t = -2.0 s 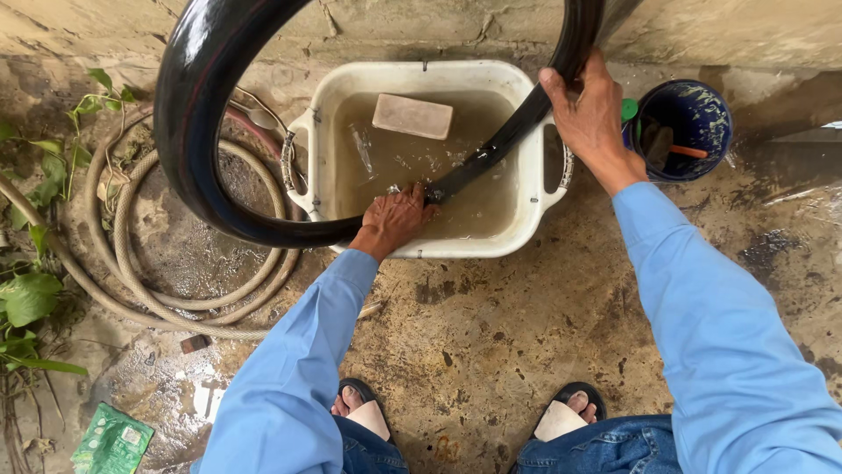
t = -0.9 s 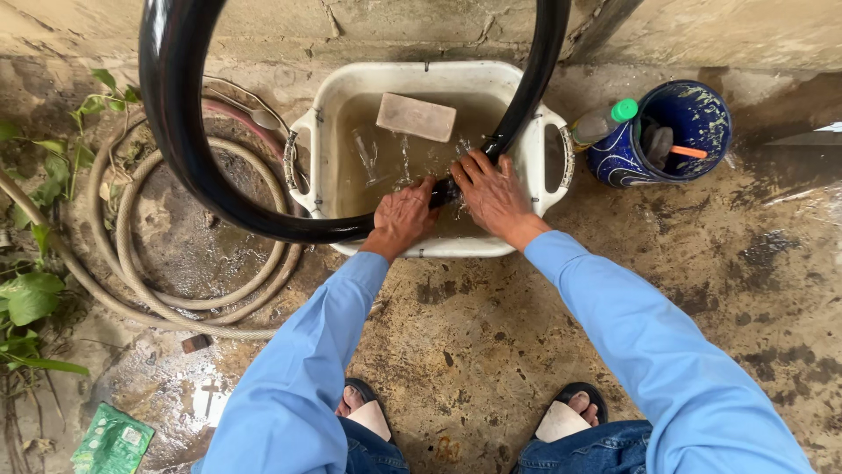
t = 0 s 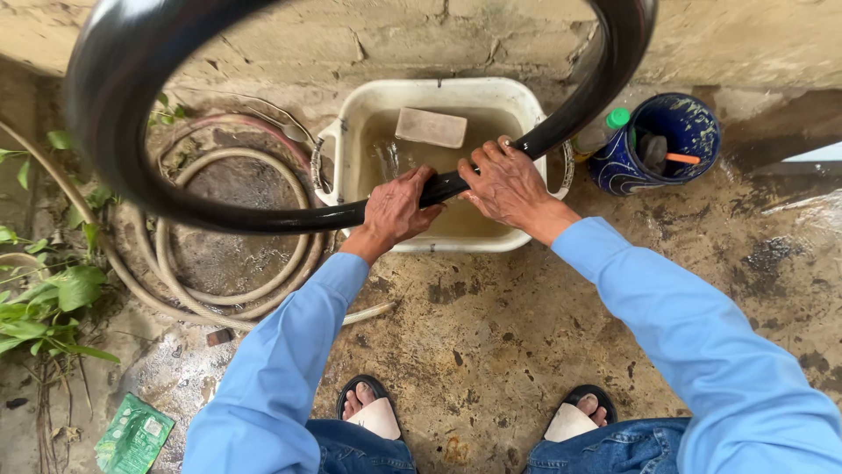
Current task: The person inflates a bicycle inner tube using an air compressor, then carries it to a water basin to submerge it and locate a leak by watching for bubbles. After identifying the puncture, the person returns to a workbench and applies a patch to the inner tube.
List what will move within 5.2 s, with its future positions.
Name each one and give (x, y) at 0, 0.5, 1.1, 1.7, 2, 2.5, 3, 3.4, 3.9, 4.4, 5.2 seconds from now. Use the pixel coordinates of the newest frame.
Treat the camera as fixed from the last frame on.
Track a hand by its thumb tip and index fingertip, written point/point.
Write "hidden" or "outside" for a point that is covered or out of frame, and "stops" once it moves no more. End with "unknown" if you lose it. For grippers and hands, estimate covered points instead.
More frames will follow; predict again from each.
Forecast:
black bicycle inner tube: (445, 186) (449, 185) (454, 196) (442, 199) (453, 186) (423, 172) (437, 159) (432, 152) (403, 191) (520, 356) hidden
left hand: (441, 210)/(432, 177) (455, 197)/(437, 178) (439, 197)/(438, 183) (442, 198)/(427, 192) (434, 194)/(415, 189) (403, 184)/(384, 183) (421, 169)/(418, 187) (415, 169)/(420, 185) (382, 218)/(373, 226) (477, 397)/(412, 357) unknown
right hand: (466, 199)/(468, 163) (476, 200)/(474, 163) (473, 210)/(473, 171) (459, 225)/(451, 200) (472, 224)/(477, 210) (488, 195)/(486, 199) (482, 211)/(483, 210) (477, 163)/(482, 181) (481, 171)/(485, 171) (785, 264)/(752, 255) unknown

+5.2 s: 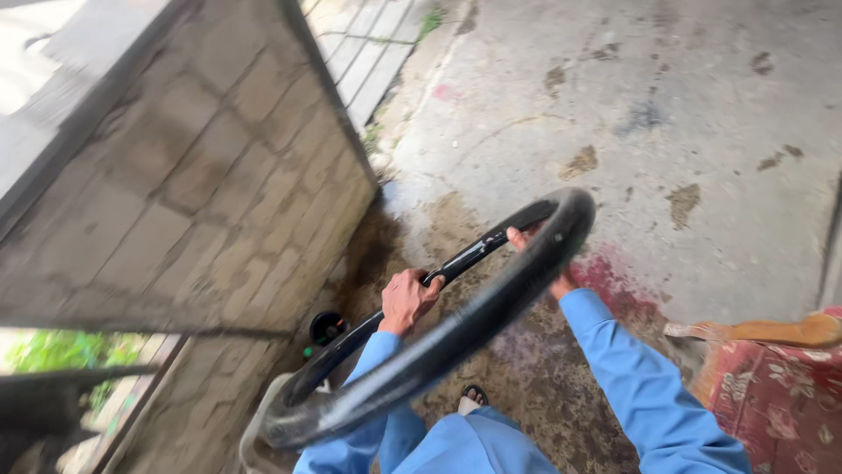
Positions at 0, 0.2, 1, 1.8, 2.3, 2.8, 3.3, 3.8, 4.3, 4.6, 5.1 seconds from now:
black bicycle inner tube: (458, 266) (475, 237) (632, 86) outside outside outside outside outside outside outside outside
left hand: (441, 281)/(428, 283) (488, 245)/(470, 255) (613, 96)/(604, 109) outside outside outside outside outside outside outside outside
right hand: (512, 234)/(520, 219) (578, 191)/(583, 180) outside/(719, 3) outside outside outside outside outside outside outside outside

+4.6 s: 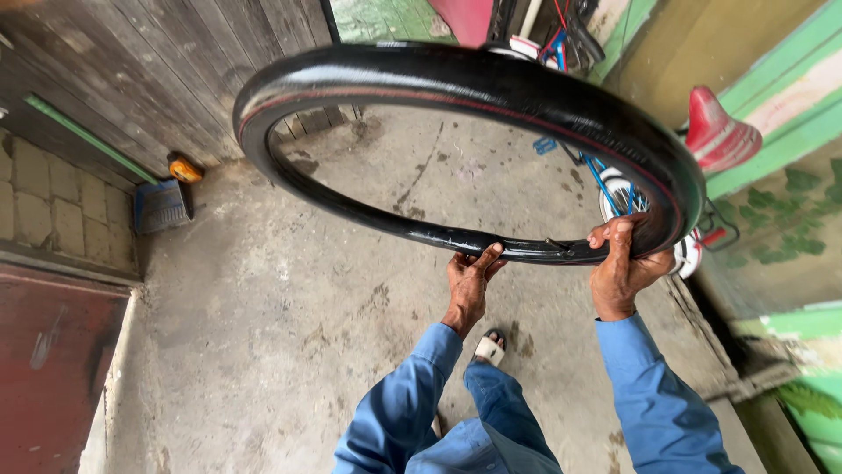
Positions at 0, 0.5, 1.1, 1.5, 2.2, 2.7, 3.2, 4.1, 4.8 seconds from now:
black bicycle inner tube: (513, 250) (542, 137) (509, 60) (487, 14) outside outside outside outside outside
left hand: (497, 245)/(489, 245) (520, 147)/(516, 151) (494, 75)/(491, 81) (479, 27)/(477, 35) outside outside outside outside outside
right hand: (622, 217)/(618, 226) (623, 88)/(624, 91) (575, 3)/(571, 16) outside outside outside outside outside outside

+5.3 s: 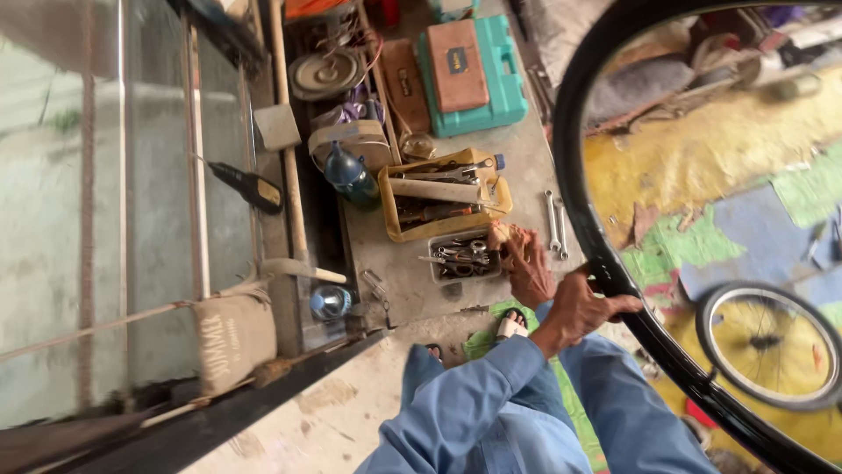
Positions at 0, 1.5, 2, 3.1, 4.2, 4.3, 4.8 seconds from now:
black bicycle inner tube: (645, 324) (657, 279) (639, 289) (776, 377) outside outside outside
left hand: (639, 306)/(624, 280) (651, 256)/(632, 237) (625, 267)/(616, 266) (781, 366)/(769, 338) outside outside outside
right hand: (517, 280)/(510, 239) (486, 272)/(486, 246) (554, 343)/(565, 330) outside/(626, 471) outside outside (669, 463)/(674, 455)

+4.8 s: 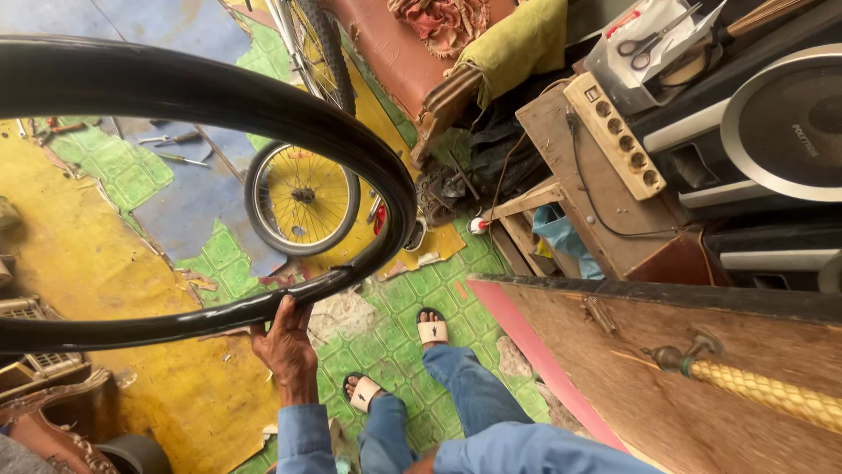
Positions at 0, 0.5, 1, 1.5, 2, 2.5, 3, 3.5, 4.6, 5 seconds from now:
black bicycle inner tube: (305, 294) (293, 298) (277, 302) (301, 291) (312, 281) (315, 286) (307, 286) (317, 286) stops
left hand: (288, 303)/(262, 295) (274, 305)/(250, 299) (258, 314)/(236, 308) (286, 299)/(267, 293) (304, 289)/(292, 286) stops
right hand: (439, 374)/(431, 360) (477, 430)/(473, 429) (478, 459)/(480, 456) (408, 310)/(408, 308) (425, 227)/(419, 224) (415, 235)/(405, 231) (415, 232)/(407, 232) (414, 229)/(409, 225) (413, 239)/(409, 233) (411, 235)/(410, 233)

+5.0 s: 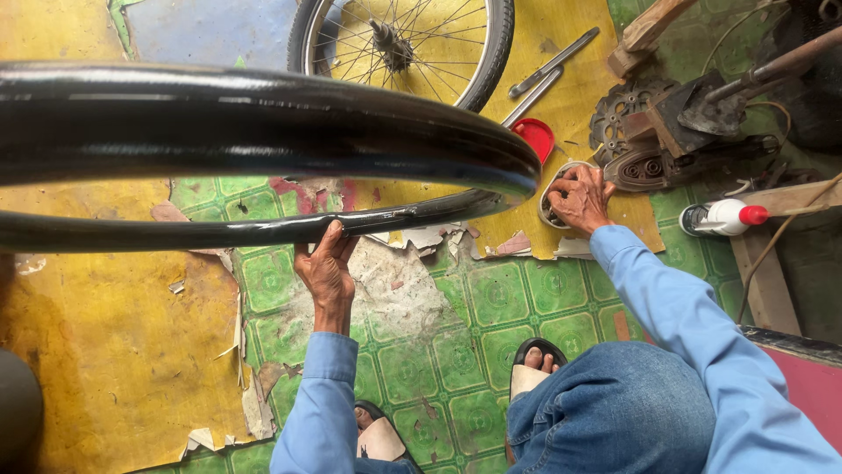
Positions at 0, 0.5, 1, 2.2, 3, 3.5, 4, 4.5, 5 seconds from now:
right hand: (554, 199)/(550, 197) (562, 196)/(563, 197) (568, 197)/(561, 186) (568, 203)/(554, 202) (560, 200)/(559, 195) (561, 203)/(556, 197) (564, 201)/(563, 196) (571, 192)/(564, 189) (570, 200)/(561, 193)

